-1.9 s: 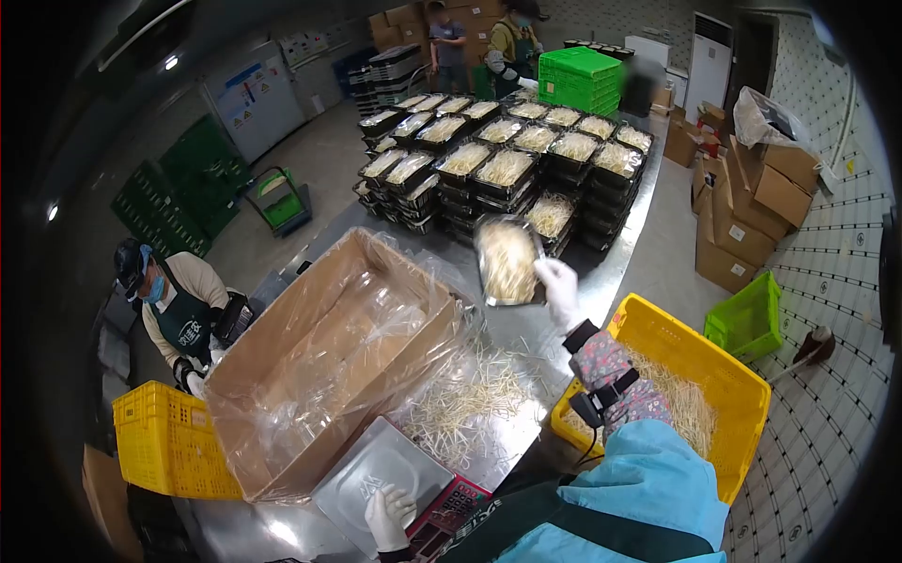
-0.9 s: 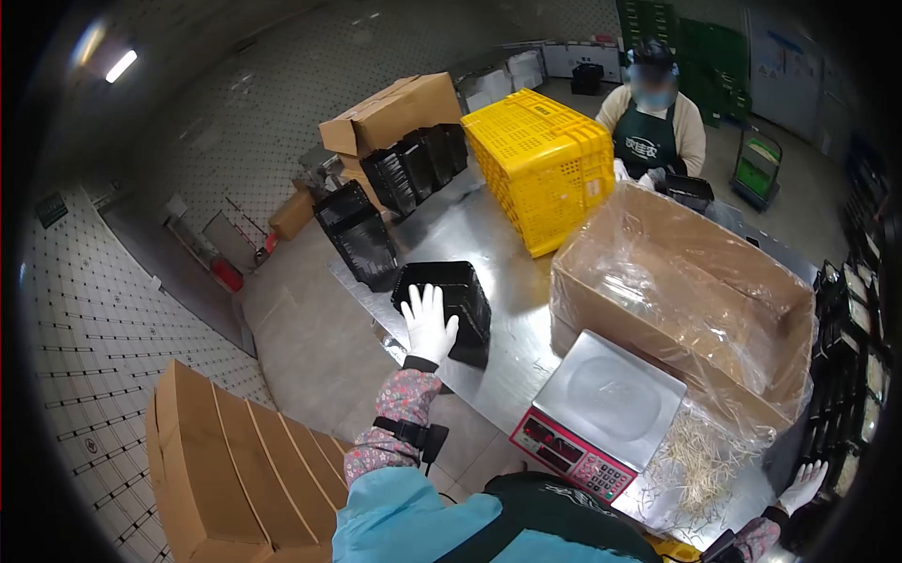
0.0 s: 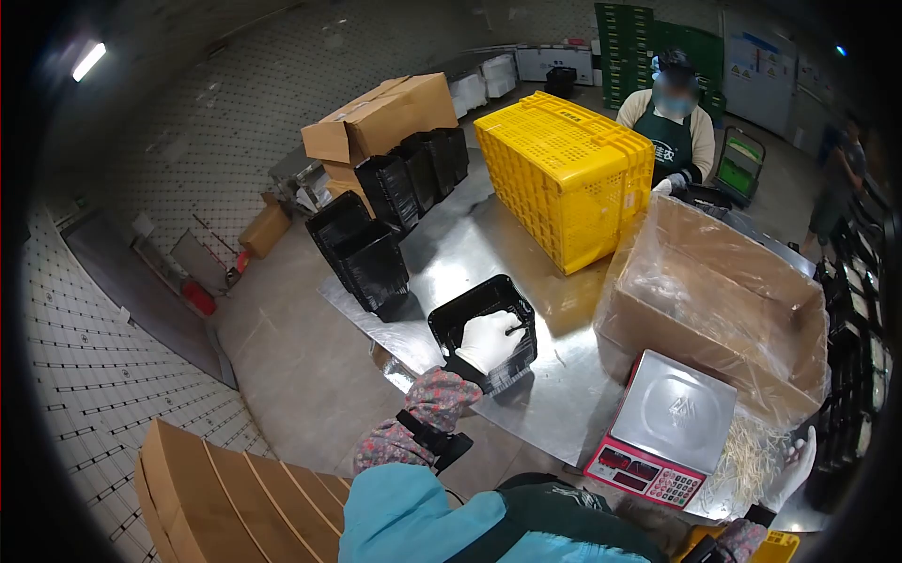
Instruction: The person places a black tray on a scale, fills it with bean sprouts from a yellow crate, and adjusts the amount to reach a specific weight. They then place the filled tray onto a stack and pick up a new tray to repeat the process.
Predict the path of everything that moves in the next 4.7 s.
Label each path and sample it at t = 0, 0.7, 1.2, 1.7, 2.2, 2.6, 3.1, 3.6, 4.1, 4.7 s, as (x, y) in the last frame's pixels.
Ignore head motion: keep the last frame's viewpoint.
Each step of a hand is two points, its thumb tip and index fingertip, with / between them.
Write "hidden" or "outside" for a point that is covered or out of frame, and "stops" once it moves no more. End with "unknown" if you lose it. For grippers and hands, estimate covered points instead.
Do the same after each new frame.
black plastic tray: (481, 322) (670, 357) (750, 430) (758, 447) stops
left hand: (526, 331)/(516, 329) (681, 421)/(697, 417) (751, 480)/(758, 485) (758, 527)/(773, 525) outside (735, 562)/outside outside outside (732, 559)/(729, 550) (717, 557)/(725, 536)
right hand: (808, 443)/(812, 427) (801, 526)/(806, 513) unknown

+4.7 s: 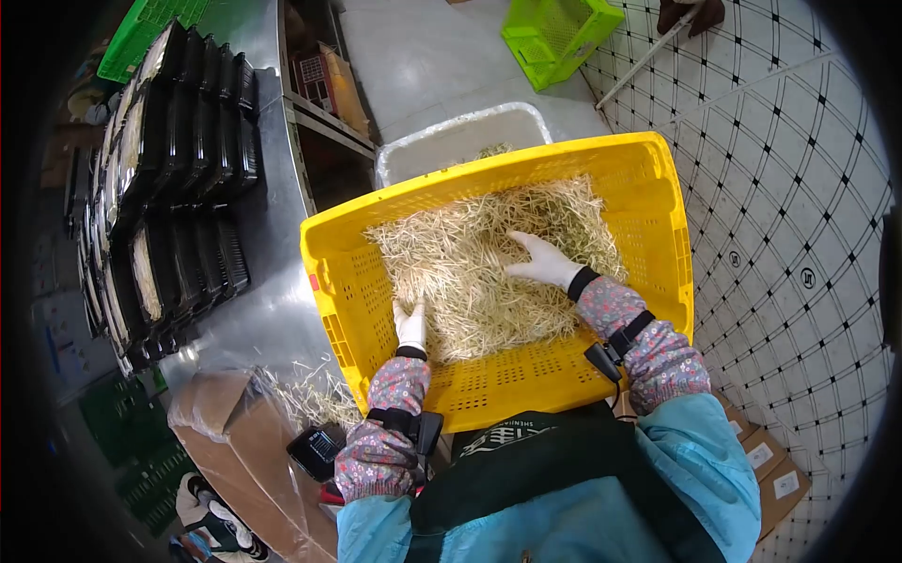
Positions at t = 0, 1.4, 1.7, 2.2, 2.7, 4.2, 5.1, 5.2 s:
left hand: (424, 299)/(396, 298) (456, 302)/(456, 297) (425, 307)/(420, 306) (422, 295)/(410, 293) (413, 309)/(408, 308) (464, 332)/(439, 285) (456, 302)/(424, 244) (463, 314)/(431, 250)
right hand: (509, 271)/(510, 230) (472, 304)/(479, 278) (511, 258)/(516, 244) (493, 265)/(509, 245) (436, 261)/(440, 233) (501, 303)/(466, 266) (463, 279)/(451, 231) (468, 289)/(458, 237)

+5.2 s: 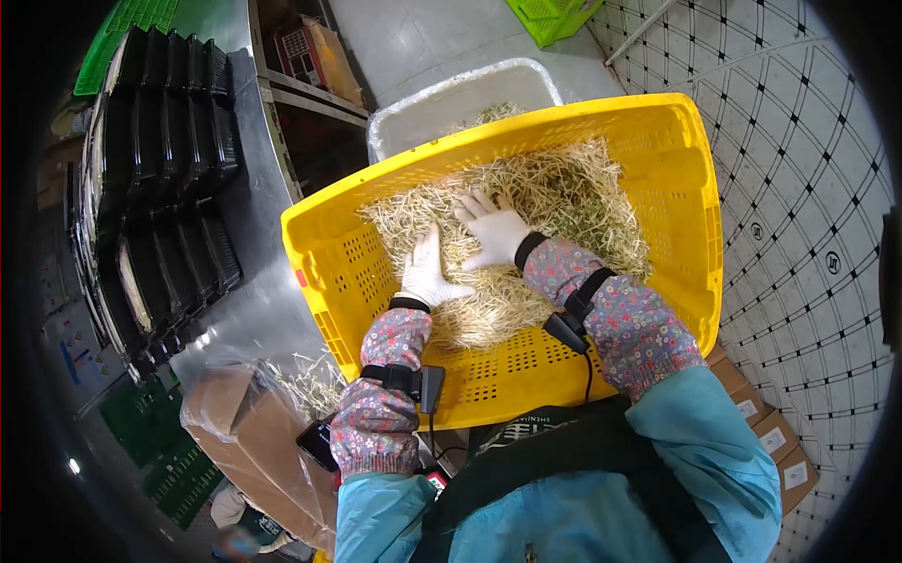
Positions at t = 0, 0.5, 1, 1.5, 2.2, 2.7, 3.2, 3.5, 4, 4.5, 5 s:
black plastic tray: (318, 442) (318, 442) (318, 442) (318, 442) (318, 442) (333, 438) (329, 448) (308, 537) (367, 540) (381, 538) (378, 551)
bunch of bean sprouts: hidden hidden (469, 294) (446, 320) (442, 309) (444, 290) (432, 325) (371, 430) (370, 554) (381, 542) (377, 551)
left hand: (469, 296)/(430, 227) (470, 309)/(449, 281) (456, 326)/(446, 287) (332, 419)/(318, 401) (311, 474)/(297, 476) (324, 464)/(325, 460) (318, 481)/(312, 478) (328, 541)/outside (376, 552)/(363, 542) (384, 540)/(367, 542) outside
right hand: (473, 269)/(459, 212) (511, 270)/(495, 252) (476, 280)/(465, 242) (466, 345)/(437, 286) (463, 337)/(426, 276) (465, 309)/(437, 259) (473, 345)/(432, 275) (408, 434)/(356, 403) (378, 547)/(353, 555) (394, 541)/(364, 544) (351, 533)/(313, 530)

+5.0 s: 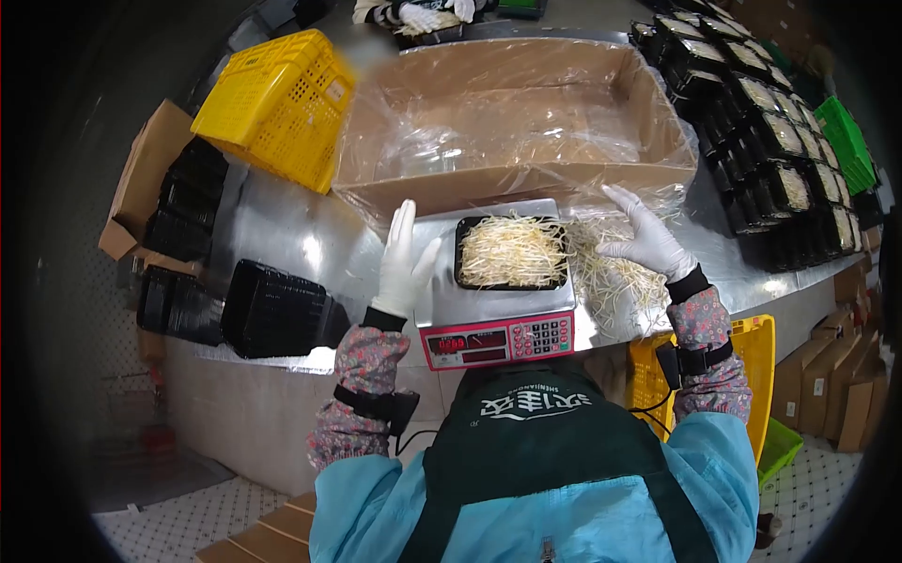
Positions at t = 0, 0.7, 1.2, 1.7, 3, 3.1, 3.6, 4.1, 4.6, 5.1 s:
bunch of bean sprouts: (512, 252) (529, 249) (520, 250) (516, 247) (532, 252) (533, 253) (523, 257) (509, 255) (506, 254) (516, 249)
left hand: (442, 243)/(414, 205) (531, 262)/(516, 222) (462, 245)/(442, 214) (496, 265)/(485, 224) (516, 246)/(507, 229) (515, 247)/(507, 229) (462, 233)/(464, 210) (432, 279)/(430, 258) (416, 279)/(411, 259) (523, 249)/(523, 220)
right hand: (599, 253)/(603, 189) (581, 240)/(587, 234) (557, 218)/(555, 208) (530, 261)/(532, 222) (564, 254)/(567, 243) (569, 251)/(573, 246) (549, 226)/(550, 218) (531, 255)/(524, 227) (540, 246)/(542, 237) (512, 263)/(532, 220)

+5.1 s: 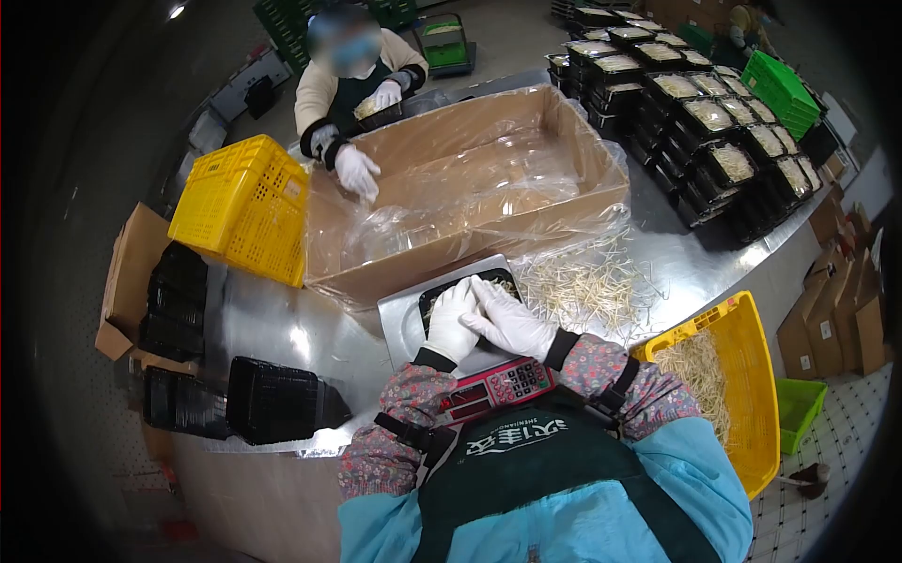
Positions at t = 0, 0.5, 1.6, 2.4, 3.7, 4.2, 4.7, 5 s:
black plastic tray: (469, 310) (472, 307) (471, 314) (471, 314) (478, 308) (638, 250) (740, 147) (735, 137)
clear plastic lid: hidden hidden (408, 239) (454, 309) (479, 306) (639, 247) (741, 145) (735, 136)
bunch of bean sprouts: (472, 308) (488, 299) (470, 314) (470, 314) (478, 308) (639, 248) (741, 146) (735, 137)
left hand: (479, 307)/(473, 281) (484, 305)/(481, 286) (359, 407)/(355, 395) (407, 324)/(398, 300) (445, 345)/(442, 341) (548, 294)/(541, 268) (476, 302)/(474, 289) (331, 364)/(304, 358)
right hand: (467, 322)/(479, 280) (483, 334)/(495, 332) (426, 235)/(424, 226) (484, 277)/(478, 272) (523, 326)/(537, 318) (675, 244)/(674, 236) (753, 156)/(754, 165) (730, 199)/(723, 200)

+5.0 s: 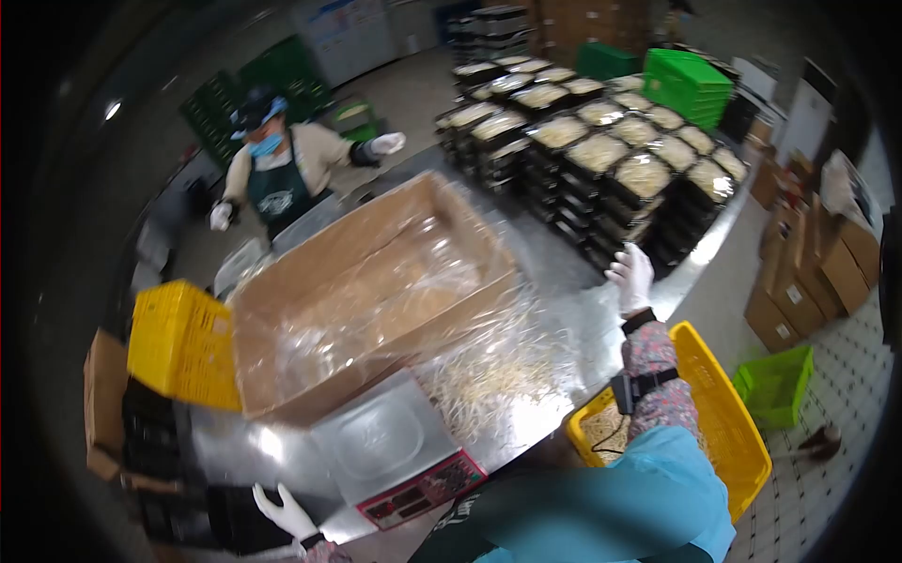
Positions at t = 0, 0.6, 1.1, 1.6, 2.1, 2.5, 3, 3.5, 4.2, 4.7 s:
black plastic tray: hidden (226, 518) (263, 389) (498, 361) stops
left hand: (279, 488)/(257, 485) (234, 514)/(230, 514) (283, 431)/(274, 425) (513, 398)/(523, 382) (633, 437)/(642, 421) (684, 450)/(671, 436) (679, 443)/(656, 449) (682, 451)/(668, 460) (673, 459)/(698, 430) (646, 475)/(676, 457)
right hand: (633, 244)/(627, 245) (436, 374)/(431, 367) (425, 481)/(416, 448) (610, 502)/(619, 484) (717, 461)/(720, 463) (691, 459)/(697, 460) (694, 463)/(702, 454) (691, 466)/(693, 468) (704, 467)/(715, 467) (664, 496)/(683, 463)

